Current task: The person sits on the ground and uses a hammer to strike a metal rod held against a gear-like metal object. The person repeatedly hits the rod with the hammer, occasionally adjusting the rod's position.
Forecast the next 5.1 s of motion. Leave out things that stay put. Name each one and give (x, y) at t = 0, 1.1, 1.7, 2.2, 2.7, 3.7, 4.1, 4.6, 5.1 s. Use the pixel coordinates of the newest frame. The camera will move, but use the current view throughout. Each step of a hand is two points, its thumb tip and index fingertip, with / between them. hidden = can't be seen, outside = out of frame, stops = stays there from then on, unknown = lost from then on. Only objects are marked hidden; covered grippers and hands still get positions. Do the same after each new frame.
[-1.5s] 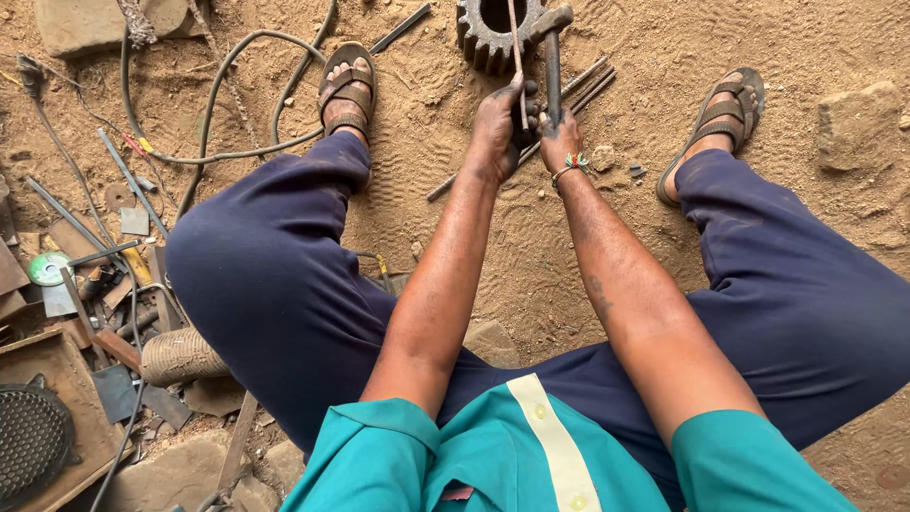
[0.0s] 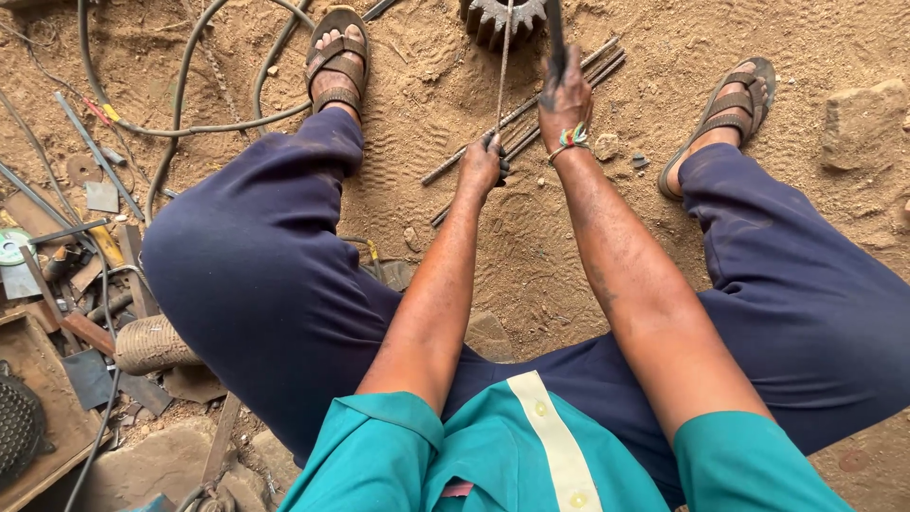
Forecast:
hammer with dark handle: (555, 31) (554, 46) (538, 46) (552, 55) (564, 47) (563, 58) (560, 94) (556, 93) (560, 85)
thin ribbed metal rod: (505, 60) (492, 61) (495, 63) (495, 67) (495, 70) (503, 61) (527, 35) (526, 35) (502, 66)
left hand: (497, 142)/(500, 142) (487, 139)/(499, 137) (489, 120)/(493, 125) (488, 119)/(492, 119) (485, 126)/(485, 126) (497, 131)/(499, 135) (531, 74)/(540, 88) (526, 52)/(538, 68) (502, 112)/(506, 116)
right hand: (555, 58)/(560, 56) (559, 97)/(561, 88) (536, 73)/(556, 51) (548, 78)/(562, 66) (557, 63)/(567, 58) (557, 95)/(571, 90) (561, 129)/(564, 127) (559, 131)/(560, 129) (560, 130)/(565, 123)

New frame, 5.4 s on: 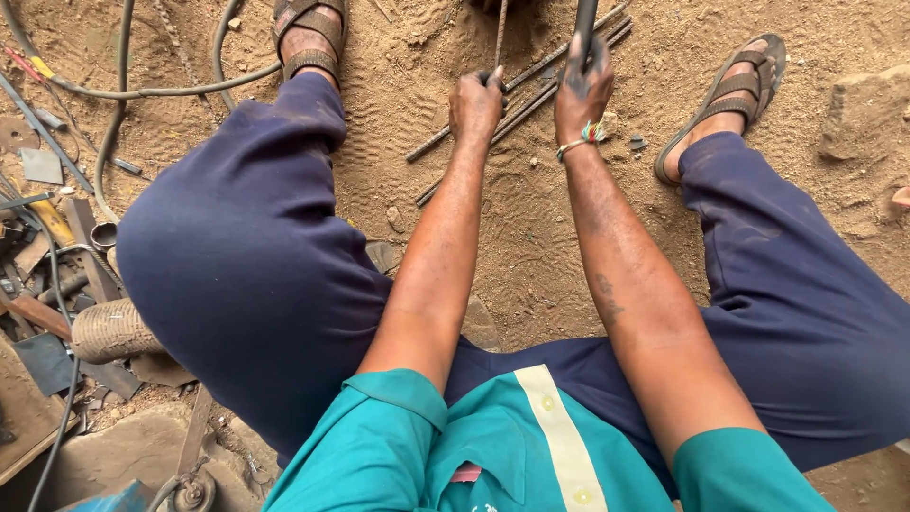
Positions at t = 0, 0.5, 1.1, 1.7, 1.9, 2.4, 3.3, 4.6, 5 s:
hammer with dark handle: (586, 20) (590, 9) (592, 13) (570, 25) (546, 35) (562, 26) (557, 17) outside outside
left hand: (493, 78)/(492, 81) (488, 80)/(489, 86) (489, 83)/(493, 86) (487, 85)/(489, 84) (487, 79)/(489, 80) (491, 77)/(489, 80) (487, 84)/(483, 89) (489, 104)/(485, 109) (486, 113)/(486, 115)
right hand: (578, 49)/(593, 36) (590, 12)/outside (598, 30)/outside (561, 46)/(584, 28) (546, 66)/(552, 72) (557, 45)/(572, 26) (554, 25)/(564, 0) (595, 11)/outside (567, 13)/outside

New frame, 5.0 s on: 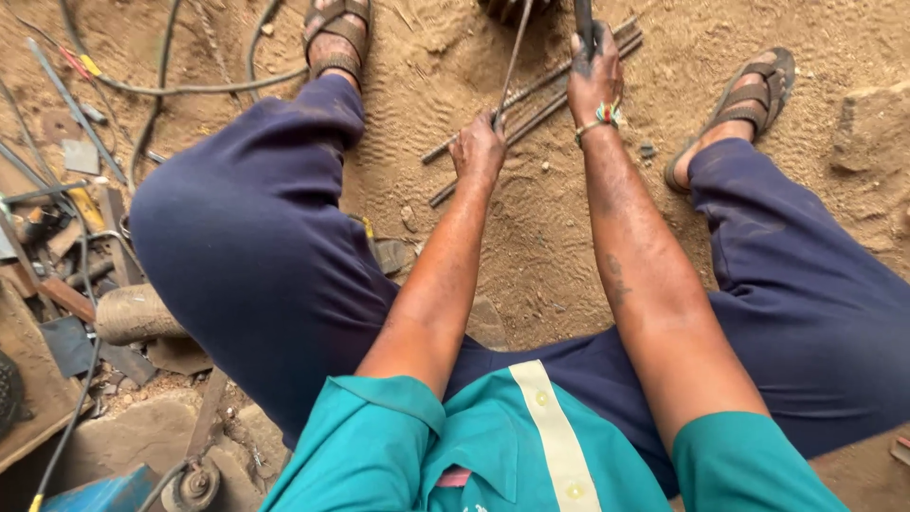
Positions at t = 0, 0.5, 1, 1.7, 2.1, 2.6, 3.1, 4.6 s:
hammer with dark handle: (583, 21) (584, 26) (570, 39) (580, 42) (572, 38) (576, 38) (573, 39) (559, 45)
left hand: (498, 127)/(498, 129) (497, 121)/(494, 117) (501, 115)/(511, 117) (498, 114)/(507, 122) (498, 125)/(505, 129) (495, 120)/(503, 129) (500, 118)/(499, 116) (499, 102)/(492, 101)
right hand: (577, 34)/(594, 21) (582, 48)/(607, 36) (560, 52)/(593, 32) (594, 53)/(566, 24) (579, 41)/(557, 14) (570, 44)/(599, 20) (565, 49)/(585, 39) (552, 52)/(577, 37)

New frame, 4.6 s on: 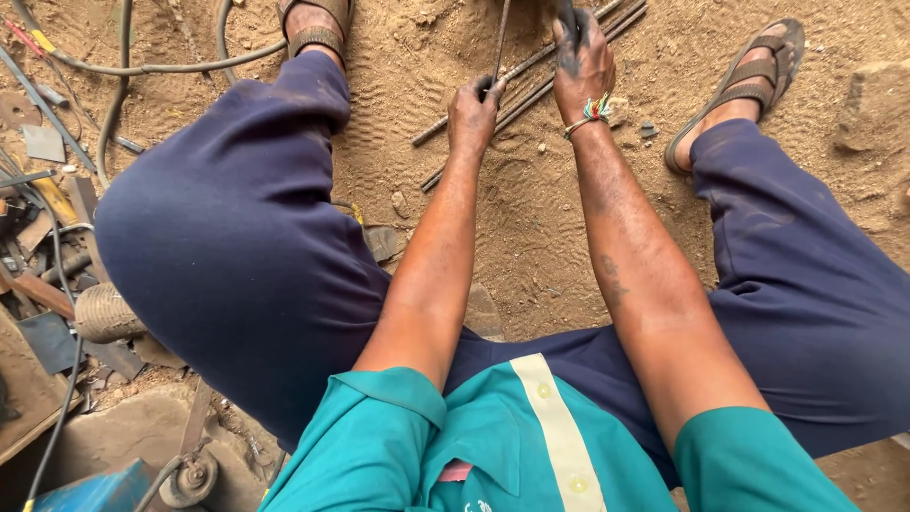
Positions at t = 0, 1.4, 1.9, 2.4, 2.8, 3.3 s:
hammer with dark handle: (566, 17) (567, 32) outside (580, 43) (568, 84) (555, 90)
thin ribbed metal rod: (502, 34) (499, 36) (500, 8) outside outside outside
left hand: (501, 81)/(493, 79) (493, 62)/(495, 64) (501, 67)/(493, 82) (499, 64)/(492, 65) (488, 13)/(484, 29) outside
right hand: (558, 25)/(585, 8) (559, 46)/(574, 20) (556, 49)/(563, 53) (562, 67)/(552, 82) (585, 64)/(547, 83) (542, 88)/(530, 91)

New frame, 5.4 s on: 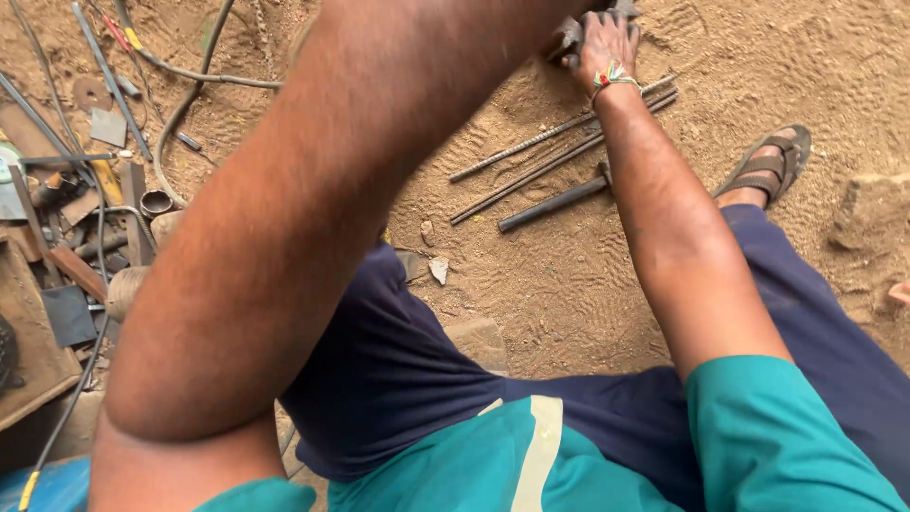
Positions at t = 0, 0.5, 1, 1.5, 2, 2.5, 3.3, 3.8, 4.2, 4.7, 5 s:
hammer with dark handle: (562, 201) (562, 201) (562, 201) (562, 201) (577, 209) (602, 204) (610, 146) (662, 100) (663, 74) (659, 102) (692, 85)
thin ribbed metal rod: hidden hidden hidden hidden (587, 92) (561, 92) (561, 95) (557, 95) (560, 91) (571, 90) (568, 92)
heavy metal gear: (590, 26) (589, 36) (589, 45) (583, 59) stops
right hand: (567, 60)/(596, 21) (561, 48)/(573, 31) (578, 94)/(591, 48) (552, 195)/(588, 182) (535, 202)/(544, 189) (571, 207)/(597, 208) (583, 185)/(606, 175) (629, 131)/(637, 119) (642, 112)/(663, 106) (630, 142)/(626, 143) (669, 118)/(654, 104)

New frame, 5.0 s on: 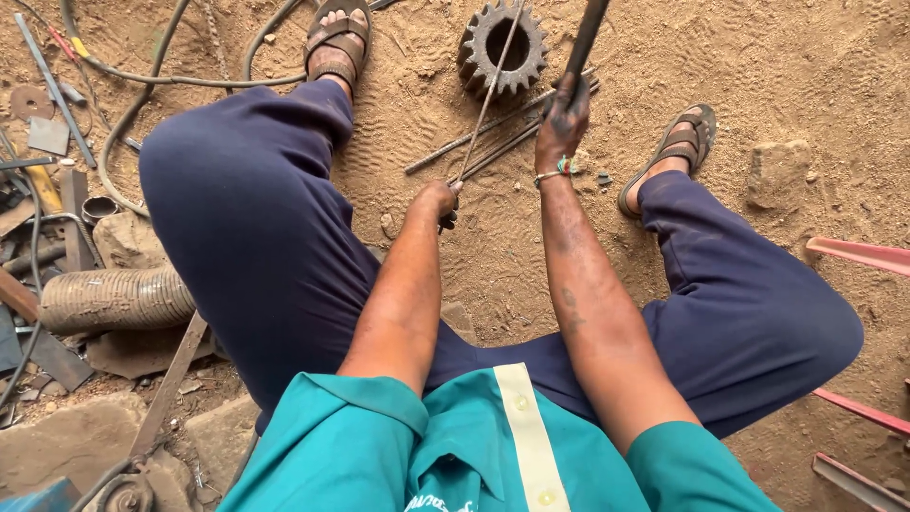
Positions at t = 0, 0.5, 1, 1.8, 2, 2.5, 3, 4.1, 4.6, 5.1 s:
hammer with dark handle: (582, 46) (539, 103) (531, 108) (526, 115) (521, 112) (504, 118) (493, 123) (491, 119) (517, 79) (505, 66)
thin ribbed metal rod: (492, 85) (492, 82) (490, 92) (460, 90) (475, 100) (482, 107) (480, 110) (480, 98) (511, 45) (498, 25)
left hand: (451, 198)/(448, 212) (448, 192)/(449, 205) (459, 187)/(446, 198) (453, 162)/(450, 153) (470, 174)/(464, 166) (460, 170)/(443, 150) (367, 14)/(358, 9) unknown
right hand: (571, 79)/(559, 78) (529, 126)/(520, 148) (519, 140)/(519, 147) (513, 140)/(510, 150) (502, 138)/(509, 145) (478, 148)/(484, 147) (462, 148)/(469, 153) (464, 142)/(465, 149) (494, 83)/(498, 93) (491, 80)/(486, 92)

